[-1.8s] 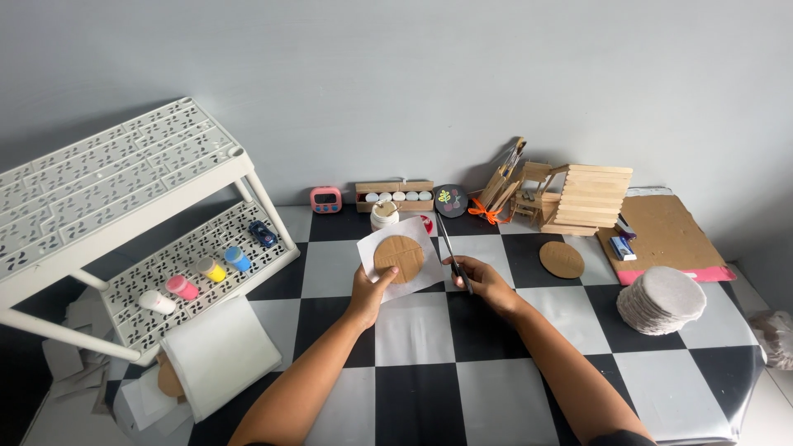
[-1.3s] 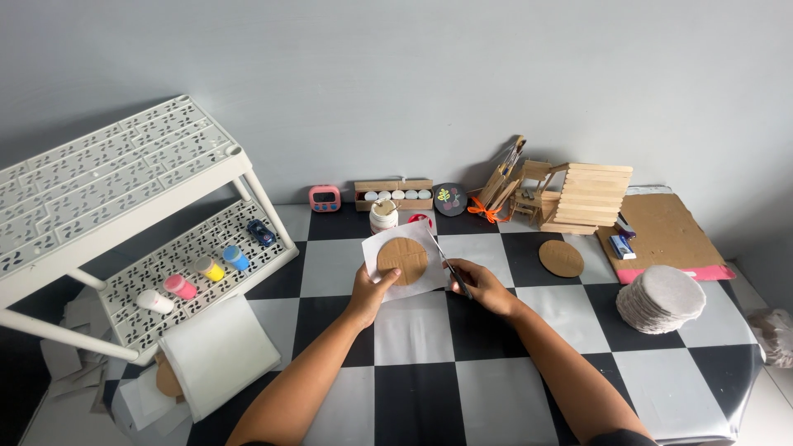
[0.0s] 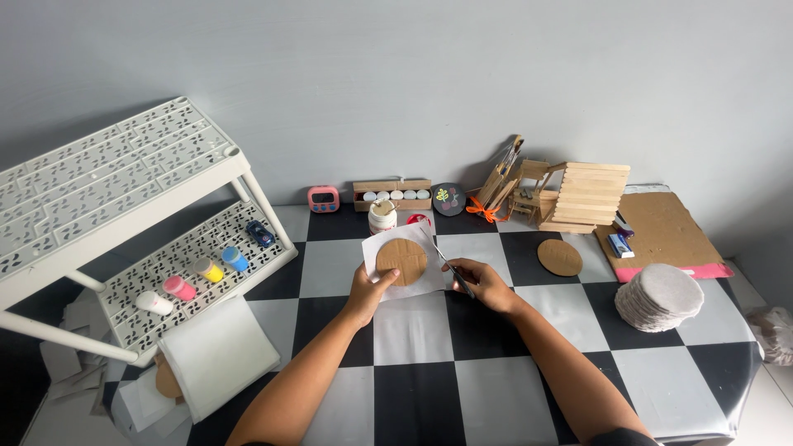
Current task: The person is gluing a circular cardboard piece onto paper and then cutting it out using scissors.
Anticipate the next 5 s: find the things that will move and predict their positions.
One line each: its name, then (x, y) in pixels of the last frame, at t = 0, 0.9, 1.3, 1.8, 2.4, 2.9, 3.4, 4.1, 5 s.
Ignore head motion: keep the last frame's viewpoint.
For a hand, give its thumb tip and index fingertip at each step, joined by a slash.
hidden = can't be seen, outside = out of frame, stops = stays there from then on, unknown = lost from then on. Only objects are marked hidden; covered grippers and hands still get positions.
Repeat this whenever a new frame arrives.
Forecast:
cardboard circle glued on white paper: (401, 261) (397, 261) (395, 263) (404, 274) (404, 278) (406, 282) (422, 294) (419, 264) (406, 260)
left hand: (405, 268)/(392, 253) (399, 268)/(390, 251) (395, 269)/(389, 252) (403, 280)/(402, 263) (402, 283)/(403, 265) (401, 289)/(405, 269) (417, 302)/(419, 269) (407, 270)/(403, 262) (392, 268)/(392, 254)
right hand: (449, 284)/(443, 271) (452, 284)/(446, 270) (454, 284)/(448, 273) (455, 285)/(447, 273) (458, 287)/(449, 273) (466, 287)/(460, 275) (439, 292)/(445, 265) (436, 276)/(443, 262) (447, 286)/(445, 274)

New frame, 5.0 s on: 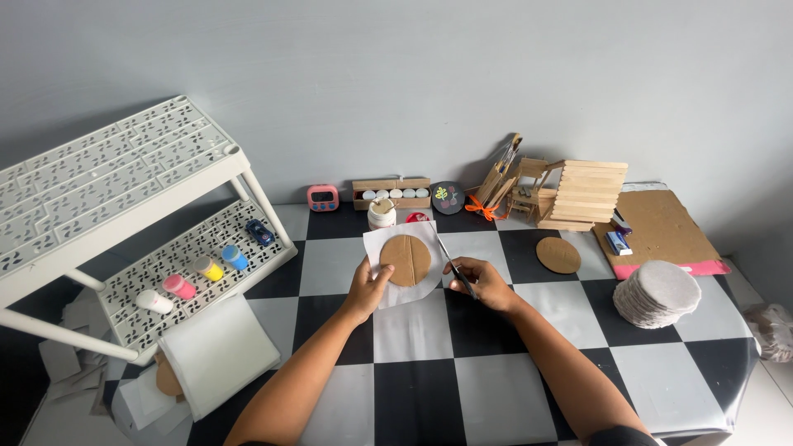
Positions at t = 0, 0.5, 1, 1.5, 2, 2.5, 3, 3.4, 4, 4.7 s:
cardboard circle glued on white paper: (405, 260) (407, 262) (401, 262) (402, 272) (405, 277) (405, 282) (419, 298) (433, 274) (432, 276) (396, 256)
black-handled scissors: (452, 264) (452, 265) (453, 266) (455, 272) (456, 273) (461, 277) (448, 271) (472, 253) (468, 256) (449, 264)
left hand: (391, 268)/(391, 254) (393, 267)/(393, 255) (388, 266)/(390, 257) (389, 272)/(394, 267) (393, 275)/(397, 271) (394, 279)/(399, 275) (408, 293)/(415, 263) (395, 279)/(414, 257) (405, 276)/(413, 251) (389, 258)/(384, 249)
right hand: (446, 285)/(444, 274) (446, 287)/(444, 274) (450, 291)/(449, 274) (456, 292)/(453, 277) (455, 296)/(453, 280) (461, 302)/(459, 286) (433, 297)/(438, 272) (446, 274)/(458, 258) (437, 278)/(452, 253) (440, 280)/(438, 273)

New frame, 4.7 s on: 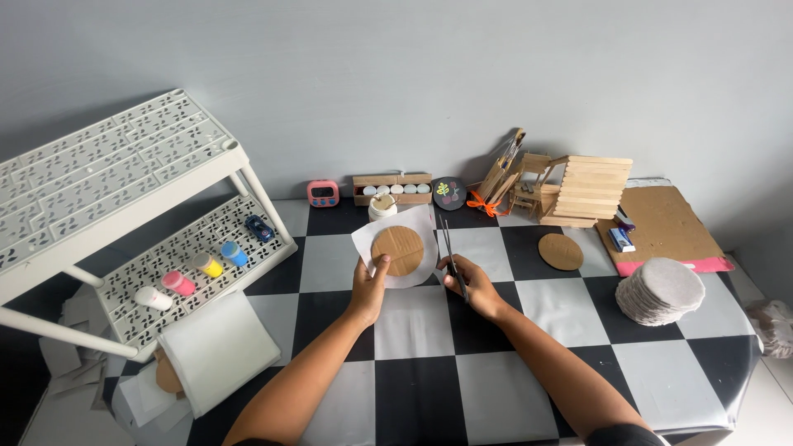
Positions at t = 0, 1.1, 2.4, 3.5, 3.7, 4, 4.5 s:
black-handled scissors: (450, 258) (450, 267) stops
right hand: (441, 274)/(438, 267) (437, 284)/(441, 280) (428, 290)/(431, 291) (433, 289)/(434, 288) stops

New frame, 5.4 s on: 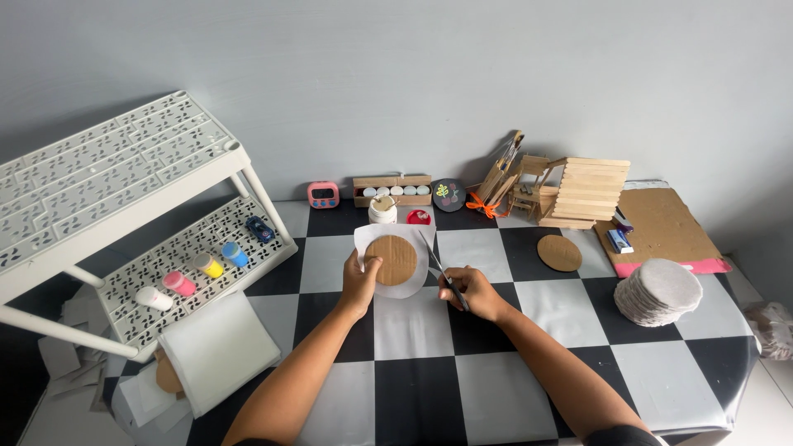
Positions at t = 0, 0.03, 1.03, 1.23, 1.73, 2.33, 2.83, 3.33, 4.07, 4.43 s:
cardboard circle glued on white paper: (390, 260) (391, 261) (395, 267) (398, 272) (398, 273) (419, 295) (423, 276) (400, 255) (408, 267) (406, 265)
black-handled scissors: (444, 273) (443, 272) (447, 274) (449, 276) (450, 276) (456, 264) (462, 260) (450, 269) stops
left hand: (383, 258)/(381, 249) (384, 259)/(383, 250) (385, 265)/(386, 249) (386, 270)/(388, 252) (385, 269)/(390, 249) (406, 289)/(414, 275) (426, 282)/(426, 271) (397, 259)/(395, 256) (401, 271)/(398, 254) (397, 271)/(392, 252)
right hand: (433, 295)/(440, 294) (434, 295)/(440, 294) (440, 300)/(447, 296) (442, 301)/(449, 297) (442, 303)/(449, 296) (434, 290)/(440, 270) (436, 280)/(443, 265) (441, 284)/(438, 290) (437, 293)/(444, 298) (435, 295)/(444, 298)

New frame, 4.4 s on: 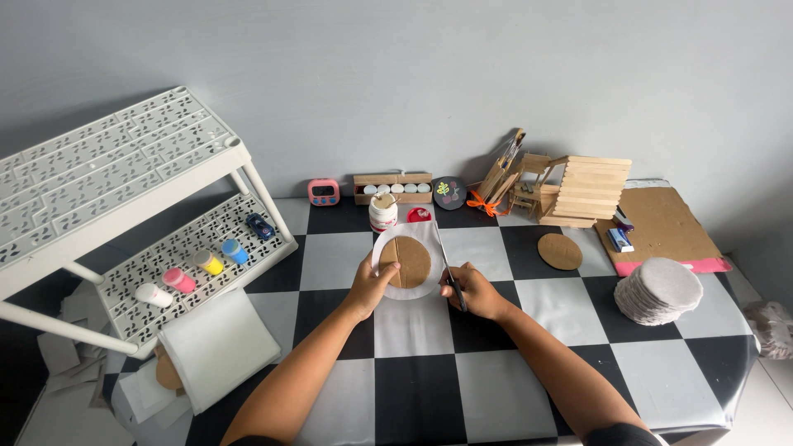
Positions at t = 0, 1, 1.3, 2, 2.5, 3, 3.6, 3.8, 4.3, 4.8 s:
cardboard circle glued on white paper: (405, 263) (399, 268) (397, 268) (395, 275) (394, 275) (367, 262) (345, 266) stops
black-handled scissors: (450, 271) (445, 275) (444, 274) (446, 279) (449, 279) (487, 245) stops
white paper scraps: (435, 276) (435, 276) (435, 276) (435, 276) (435, 276) (435, 276) (423, 272) (426, 285) (421, 274) (414, 272)
left hand: (396, 268)/(392, 249) (392, 269)/(393, 242) (390, 269)/(393, 244) (388, 275)/(397, 252) (387, 273)/(399, 248) (362, 260)/(362, 241) (397, 275)/(402, 247) (414, 292)/(420, 276) (412, 284)/(418, 269) (426, 302)/(420, 267)
right hand: (434, 292)/(443, 295) (433, 299)/(441, 298) (432, 299)/(441, 298) (436, 302)/(447, 300) (442, 304)/(453, 301) (481, 276)/(490, 247) (448, 282)/(436, 260) (436, 290)/(430, 289) (432, 279)/(420, 265) (405, 325)/(410, 278)

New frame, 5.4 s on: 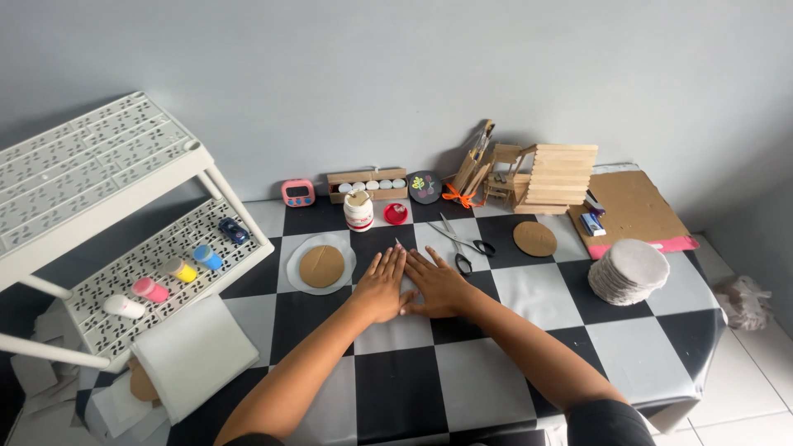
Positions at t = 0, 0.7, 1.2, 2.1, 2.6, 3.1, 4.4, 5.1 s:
cardboard circle glued on white paper: (322, 266) (322, 266) (322, 266) (322, 266) (322, 266) (322, 266) (329, 272) (334, 240)
black-handled scissors: (457, 243) (457, 243) (457, 243) (457, 243) (457, 243) (457, 243) (441, 263) (420, 251)
white paper scraps: (404, 256) hidden hidden (554, 296) hidden hidden hidden hidden
left hand: (418, 294)/(404, 254) (502, 289)/(493, 242) (468, 295)/(464, 247) (554, 368)/(554, 309) (667, 432)/(680, 378) (490, 294)/(486, 262) (333, 277)/(313, 254) (337, 237)/(316, 230)
right hand: (395, 317)/(399, 263) (472, 296)/(487, 253) (438, 309)/(456, 256) (513, 370)/(541, 314) (615, 417)/(680, 374) (468, 310)/(485, 256) (463, 281)/(448, 258) (418, 272)/(418, 248)

